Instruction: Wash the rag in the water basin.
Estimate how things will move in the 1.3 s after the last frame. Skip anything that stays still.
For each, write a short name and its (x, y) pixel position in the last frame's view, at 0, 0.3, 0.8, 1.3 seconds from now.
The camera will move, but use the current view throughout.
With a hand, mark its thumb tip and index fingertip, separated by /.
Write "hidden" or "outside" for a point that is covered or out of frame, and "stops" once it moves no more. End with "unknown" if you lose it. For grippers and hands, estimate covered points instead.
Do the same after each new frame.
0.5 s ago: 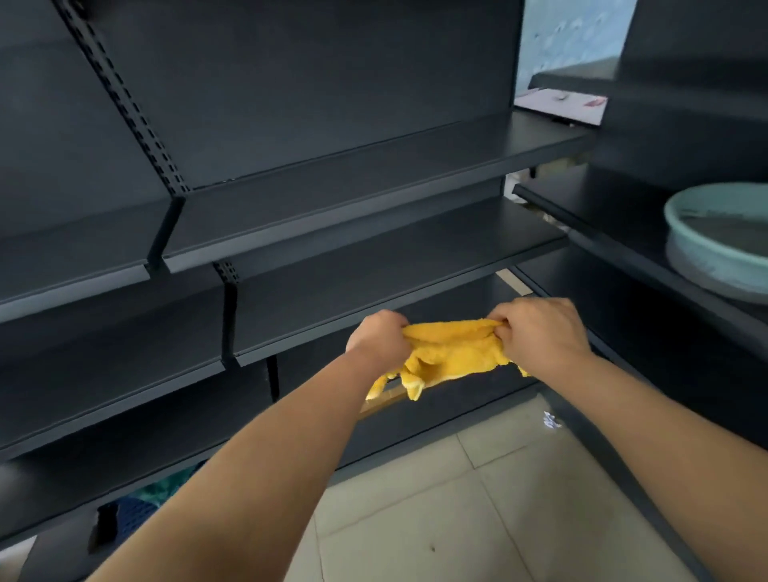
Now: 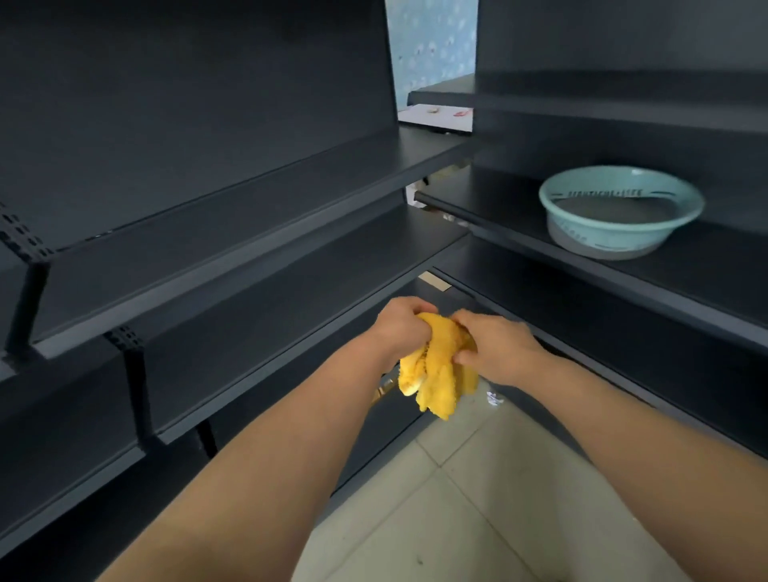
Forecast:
yellow rag: (438, 362) (514, 338) (585, 282) (609, 227)
left hand: (420, 332)/(439, 312) (498, 341)/(487, 313) (559, 267)/(563, 253) (594, 210)/(603, 196)
right hand: (455, 349)/(449, 323) (519, 307)/(512, 301) (610, 249)/(608, 250) (630, 228)/(630, 209)

